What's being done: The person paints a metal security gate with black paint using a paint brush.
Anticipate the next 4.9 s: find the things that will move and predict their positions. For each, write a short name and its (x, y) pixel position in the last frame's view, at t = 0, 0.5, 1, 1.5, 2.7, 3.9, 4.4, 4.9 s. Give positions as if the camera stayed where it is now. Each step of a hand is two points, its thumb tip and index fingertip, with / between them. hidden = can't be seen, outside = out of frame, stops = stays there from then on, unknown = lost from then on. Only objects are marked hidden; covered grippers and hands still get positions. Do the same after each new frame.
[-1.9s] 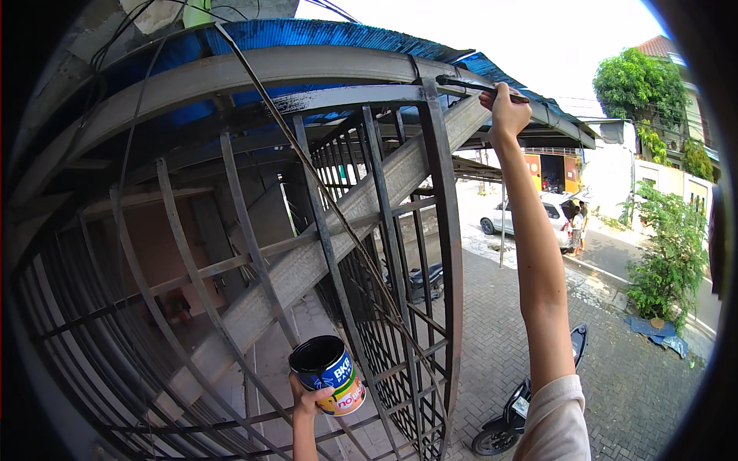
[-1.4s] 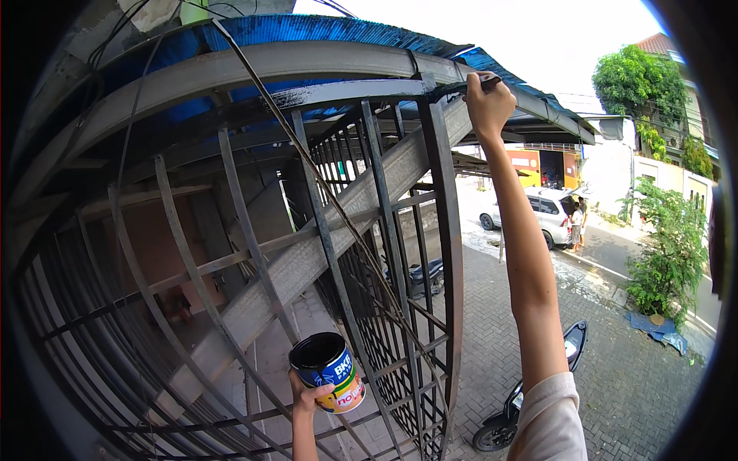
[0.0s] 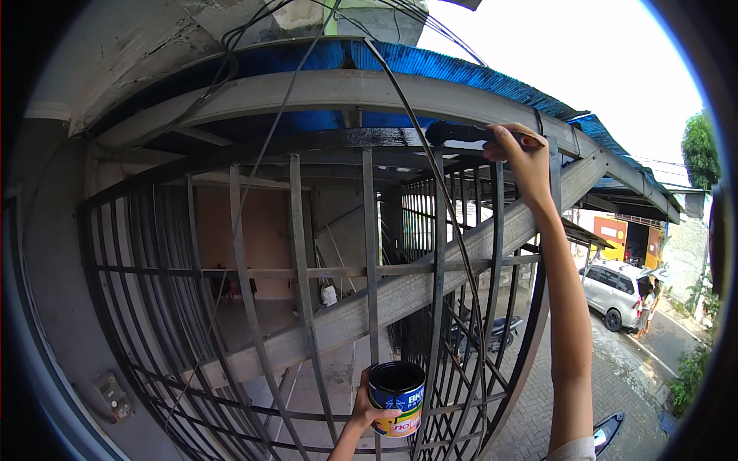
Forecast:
paint brush with orange-tipped handle: (482, 135) (471, 124) (415, 131) (334, 141) (590, 181) (587, 199) (582, 255) (589, 211)
right hand: (500, 128)/(490, 128) (496, 115)/(483, 119) (432, 123)/(430, 129) (328, 137)/(340, 139) (605, 173)/(599, 179) (593, 180)/(594, 194) (588, 240)/(588, 251) (597, 199)/(595, 211)

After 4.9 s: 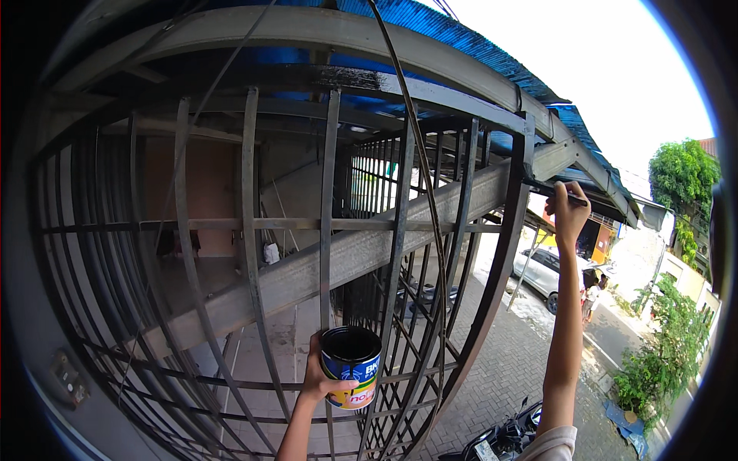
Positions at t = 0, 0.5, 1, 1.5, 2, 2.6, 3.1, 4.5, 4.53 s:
paint brush with orange-tipped handle: (551, 191) (555, 203) (534, 272) (524, 290) (542, 241) (546, 231) (533, 262) (539, 295) (538, 292)
right hand: (560, 181)/(557, 193) (567, 194)/(562, 204) (546, 261)/(543, 272) (531, 284)/(529, 294) (552, 236)/(548, 245) (559, 223)/(553, 230) (543, 252)/(539, 262) (543, 292)/(535, 300) (542, 294)/(536, 302)

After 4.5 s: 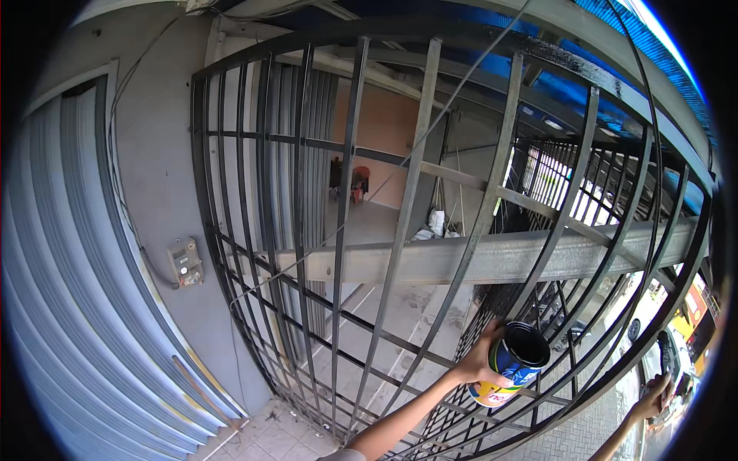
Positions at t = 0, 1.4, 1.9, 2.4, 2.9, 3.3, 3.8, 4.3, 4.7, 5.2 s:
blue and yellow paint can: (512, 363) hidden (503, 365) (502, 363) (502, 364) (513, 367) (512, 359) (434, 434) outside outside
paint brush with orange-tipped handle: (664, 372) (623, 399) (640, 388) (652, 379) (589, 448) (581, 459) outside outside outside outside
right hand: (666, 376)/(658, 381) (634, 398)/(626, 403) (646, 393)/(638, 397) (657, 383)/(648, 388) (600, 454)/(592, 456) outside outside outside outside outside

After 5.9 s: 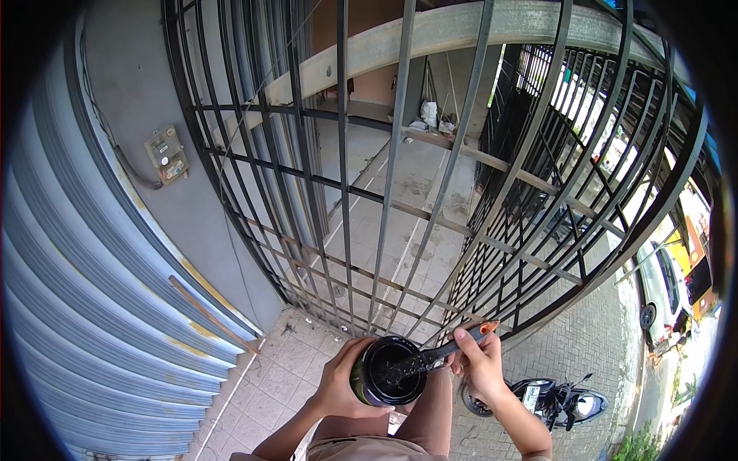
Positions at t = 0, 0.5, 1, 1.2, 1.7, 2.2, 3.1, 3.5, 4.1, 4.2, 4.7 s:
blue and yellow paint can: (389, 371) (418, 358) (422, 356) (423, 353) (430, 347) (462, 308) (470, 325) (462, 328) (457, 331) stops
paint brush with orange-tipped handle: (438, 354) (470, 355) (479, 349) (480, 348) (476, 342) (505, 323) (656, 238) (689, 201) (677, 209) (689, 200) (676, 216)
left hand: (393, 403)/(379, 339) (418, 386)/(404, 324) (424, 386)/(411, 324) (425, 384)/(409, 322) (434, 377)/(416, 314) (469, 348)/(454, 282) (474, 369)/(469, 300) (465, 370)/(459, 304) (461, 373)/(455, 307) (461, 375)/(455, 307) unknown
right hand: (459, 329)/(451, 342) (491, 338)/(482, 343) (514, 325)/(503, 333) (516, 326)/(504, 335) (514, 324)/(502, 329) (534, 347)/(528, 330) (663, 247)/(659, 242) (695, 206)/(689, 203) (684, 212)/(678, 210) (694, 207)/(689, 201) (685, 213)/(678, 215)

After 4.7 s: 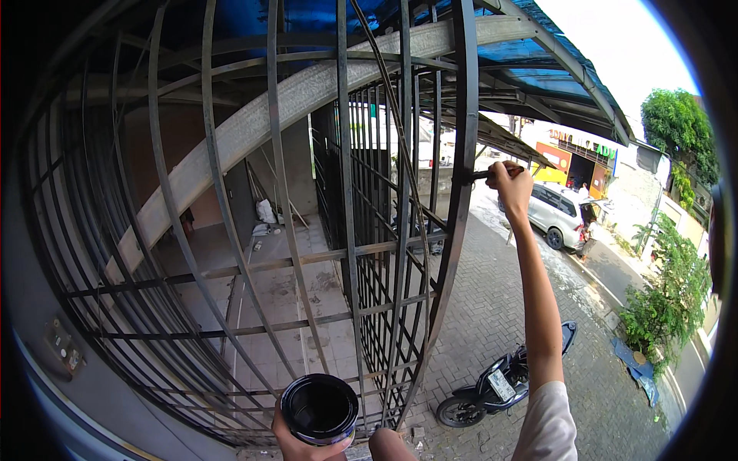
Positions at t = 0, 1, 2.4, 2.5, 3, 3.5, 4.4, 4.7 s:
blue and yellow paint can: (321, 412) (321, 412) (315, 422) (316, 421) (315, 423) (313, 423) (311, 425) (327, 419)
paint brush with orange-tipped handle: (488, 174) (493, 134) (483, 200) (480, 216) (479, 226) (462, 284) (466, 243) (474, 274)
right hand: (496, 164)/(491, 171) (502, 128)/(498, 133) (492, 207)/(487, 207) (488, 220)/(482, 218) (486, 226)/(483, 228) (469, 272)/(469, 275) (479, 247)/(474, 246) (497, 278)/(487, 274)

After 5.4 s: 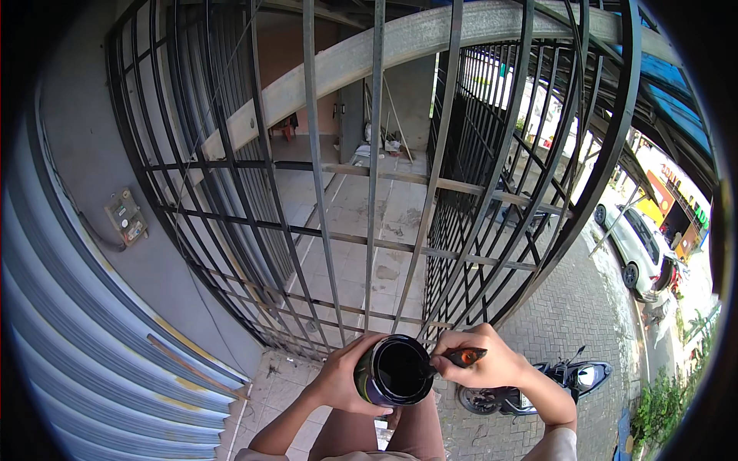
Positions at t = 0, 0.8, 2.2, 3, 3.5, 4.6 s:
blue and yellow paint can: (394, 370) (403, 337) (419, 338) (410, 346) (406, 342) (401, 346)
paint brush with orange-tipped handle: (452, 360) (450, 335) (561, 272) (560, 280) (555, 281) (570, 267)
left hand: (391, 403)/(388, 334) (407, 373)/(389, 313) (429, 375)/(414, 316) (417, 379)/(404, 323) (414, 377)/(400, 320) (411, 381)/(395, 324)
right hand: (439, 367)/(441, 362) (472, 317)/(466, 322) (561, 280)/(563, 277) (569, 277)/(568, 278) (562, 286)/(560, 286) (574, 275)/(573, 274)

